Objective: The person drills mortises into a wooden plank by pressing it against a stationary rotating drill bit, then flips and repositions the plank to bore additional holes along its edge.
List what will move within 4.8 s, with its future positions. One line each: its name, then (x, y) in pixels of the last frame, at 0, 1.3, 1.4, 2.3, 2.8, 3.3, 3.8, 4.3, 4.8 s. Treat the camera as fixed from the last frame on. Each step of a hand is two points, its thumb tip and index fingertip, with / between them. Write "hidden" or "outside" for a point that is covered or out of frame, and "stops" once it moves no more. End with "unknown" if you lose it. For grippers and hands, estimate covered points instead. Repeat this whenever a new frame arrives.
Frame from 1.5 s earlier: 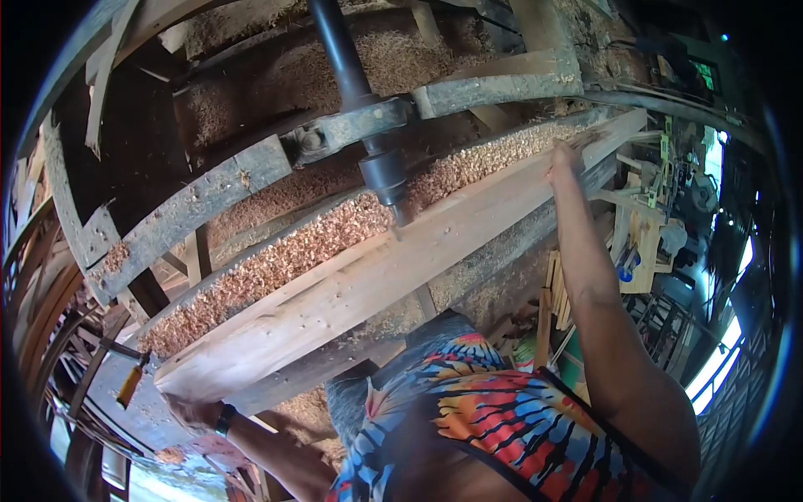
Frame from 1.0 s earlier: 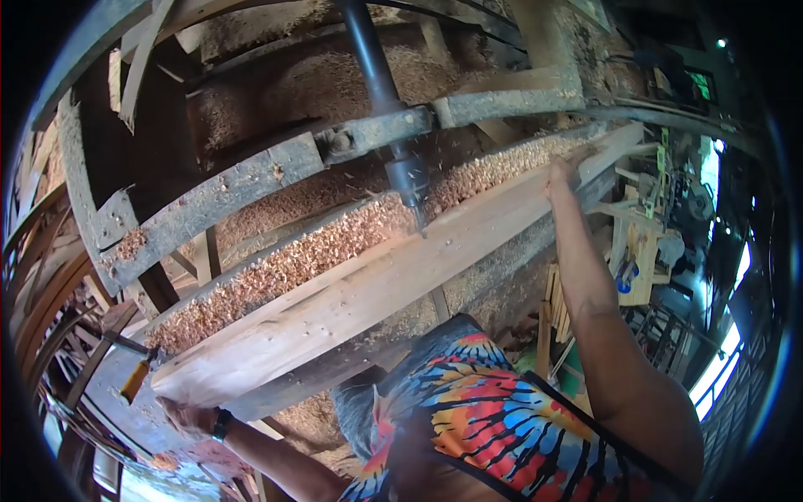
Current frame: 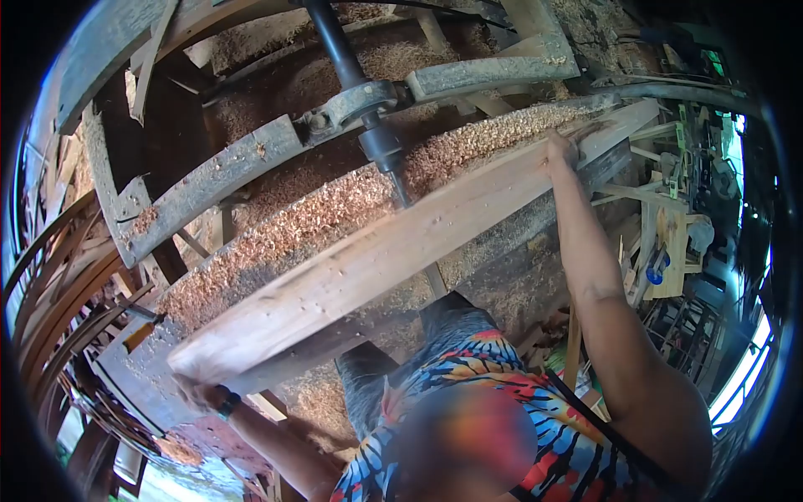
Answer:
long pale wooden plank: (404, 243) (453, 260) (451, 263) (422, 264) (421, 263) (419, 263) (417, 262) (417, 261) (420, 256)
left hand: (172, 377)/(174, 372) (343, 347)/(317, 309) (340, 348)/(318, 310) (244, 390)/(210, 351) (261, 374)/(234, 329) (259, 370)/(233, 325) (252, 371)/(231, 325) stops
right hand: (547, 131)/(565, 137) (578, 198)/(561, 156) (576, 198)/(558, 157) (538, 215)/(522, 173) (534, 215)/(521, 172) (532, 213)/(521, 171) (532, 214)/(519, 171) (533, 212)/(519, 170) (526, 215)/(517, 166)

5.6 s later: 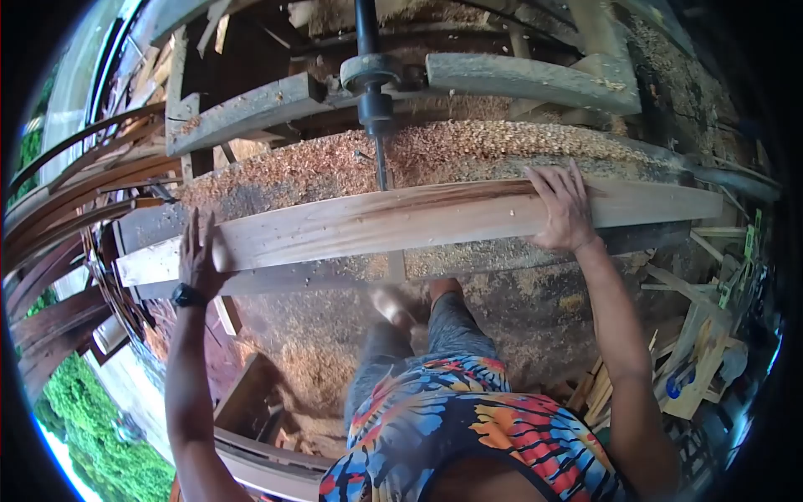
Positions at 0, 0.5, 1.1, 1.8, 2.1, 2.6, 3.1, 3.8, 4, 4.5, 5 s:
long pale wooden plank: (399, 220) (392, 218) (388, 212) (389, 201) (388, 195) (385, 187) (389, 199) (379, 238) (376, 235) (374, 229) (371, 226)
left hand: (231, 273)/(209, 210) (283, 225)/(255, 201) (280, 221)/(256, 197) (279, 210)/(254, 189) (278, 206)/(254, 186) (278, 200)/(253, 180) (280, 208)/(254, 190) (271, 251)/(247, 226) (266, 247)/(246, 222) (262, 243)/(241, 217) (261, 239)/(238, 214)
right hand: (524, 235)/(528, 166) (533, 197)/(553, 166) (532, 191)/(554, 169) (532, 179)/(554, 158) (531, 172)/(552, 151) (531, 166)/(552, 142) (529, 176)/(554, 153) (523, 220)/(546, 193) (520, 221)/(545, 196) (516, 217)/(542, 193) (514, 216)/(541, 190)

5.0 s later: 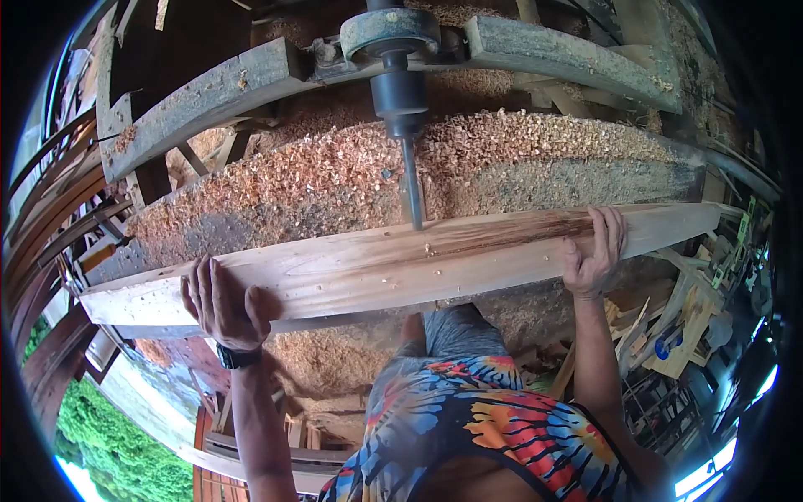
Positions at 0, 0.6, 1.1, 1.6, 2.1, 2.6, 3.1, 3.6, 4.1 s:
long pale wooden plank: (404, 267) (404, 269) (404, 258) (402, 247) (400, 230) (401, 223) (409, 266) (418, 270) (416, 263)
right hand: (568, 239)/(594, 206) (569, 239)/(594, 203) (570, 232)/(594, 202) (574, 222)/(597, 191) (579, 202)/(601, 174) (580, 190)/(602, 165) (576, 229)/(598, 202) (578, 236)/(602, 206) (579, 236)/(601, 203)

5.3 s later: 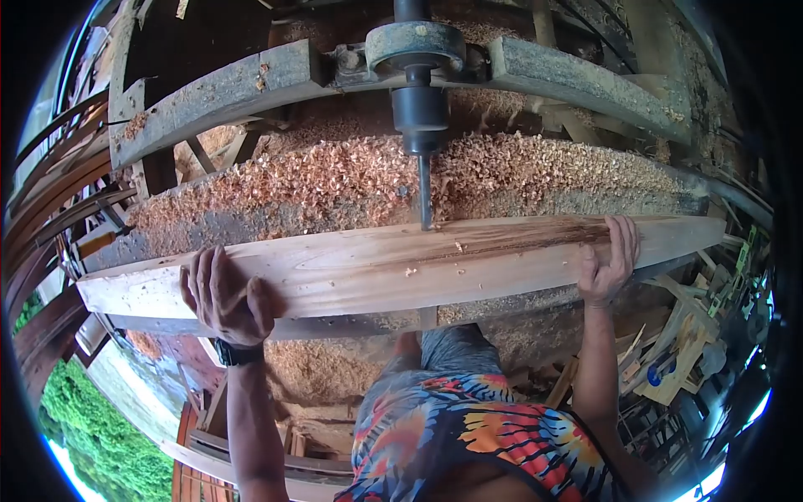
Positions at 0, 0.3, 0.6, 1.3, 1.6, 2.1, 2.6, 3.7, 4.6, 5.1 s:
long pale wooden plank: (423, 267) (423, 255) (423, 244) (425, 238) (428, 275) (431, 286) (434, 277) (433, 268) (435, 248) (436, 233)
left hand: (251, 278)/(216, 246) (247, 267)/(213, 235) (242, 256)/(209, 222) (239, 241)/(208, 211) (250, 281)/(219, 254) (260, 303)/(228, 271) (264, 296)/(229, 265) (260, 285)/(224, 253) (250, 264)/(217, 229) (250, 247)/(217, 213)
right hand: (590, 245)/(611, 214) (589, 236)/(613, 206) (591, 229)/(613, 198) (592, 216)/(615, 191) (586, 246)/(611, 218) (587, 262)/(610, 229) (590, 258)/(612, 225) (590, 251)/(613, 220) (597, 229)/(618, 202) (599, 213)/(620, 186)

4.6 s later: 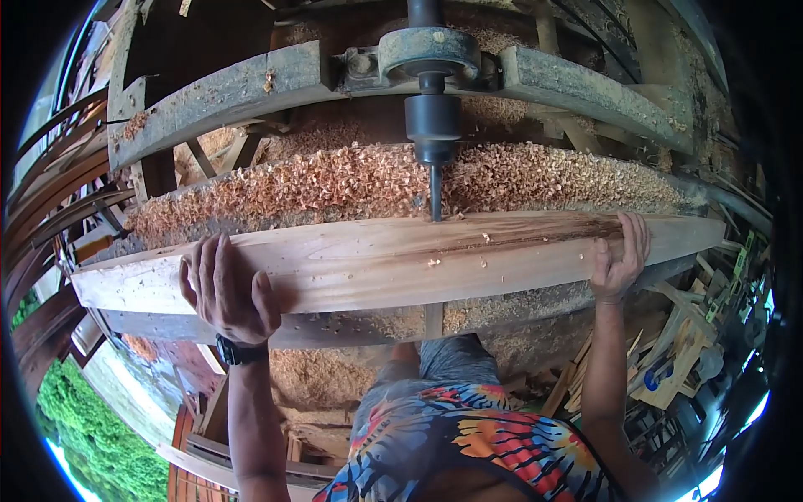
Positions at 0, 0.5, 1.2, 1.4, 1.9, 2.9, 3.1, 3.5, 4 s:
long pale wooden plank: (445, 259) (447, 244) (447, 291) (448, 305) (448, 281) (447, 274) (449, 244) (452, 278) (454, 242)
left hand: (254, 272)/(220, 236) (255, 255)/(219, 219) (290, 329)/(244, 266) (284, 334)/(248, 285) (271, 313)/(248, 256) (271, 314)/(246, 249) (263, 283)/(236, 206) (277, 316)/(254, 258) (269, 277)/(244, 200)
right hand: (602, 238)/(622, 212) (605, 223)/(625, 196) (597, 256)/(618, 229) (595, 268)/(617, 234) (600, 253)/(620, 222) (602, 246)/(623, 219) (606, 227)/(625, 201) (603, 249)/(622, 221) (609, 221)/(625, 197)

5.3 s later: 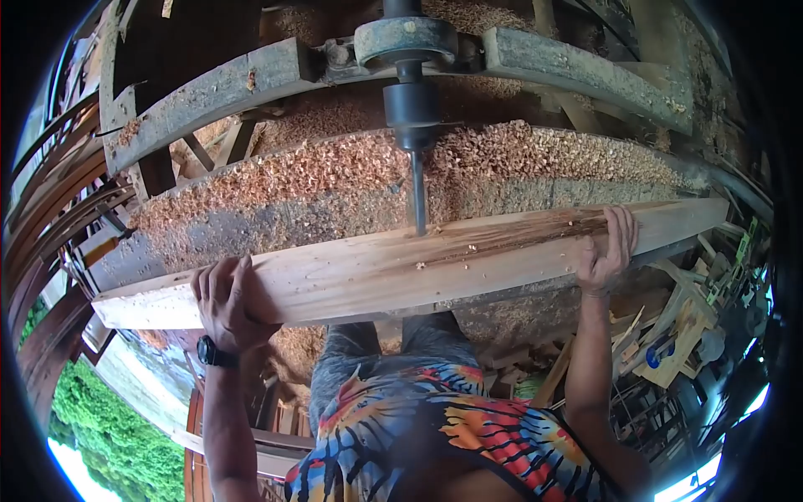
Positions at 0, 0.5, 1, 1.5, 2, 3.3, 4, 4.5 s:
long pale wooden plank: (432, 265) (427, 225) (425, 233) (425, 275) (421, 264) (418, 223) (418, 224) (363, 229)
left hand: (270, 307)/(247, 256) (253, 271)/(230, 204) (251, 279)/(231, 216) (269, 316)/(252, 270) (260, 305)/(243, 256) (233, 263)/(224, 203) (233, 268)/(222, 203) (89, 265)/(89, 271)
right hand: (588, 236)/(609, 205) (593, 212)/(612, 185) (591, 212)/(611, 185) (582, 241)/(604, 213) (582, 236)/(604, 206) (588, 210)/(609, 182) (586, 206)/(609, 181) (618, 169)/(636, 212)

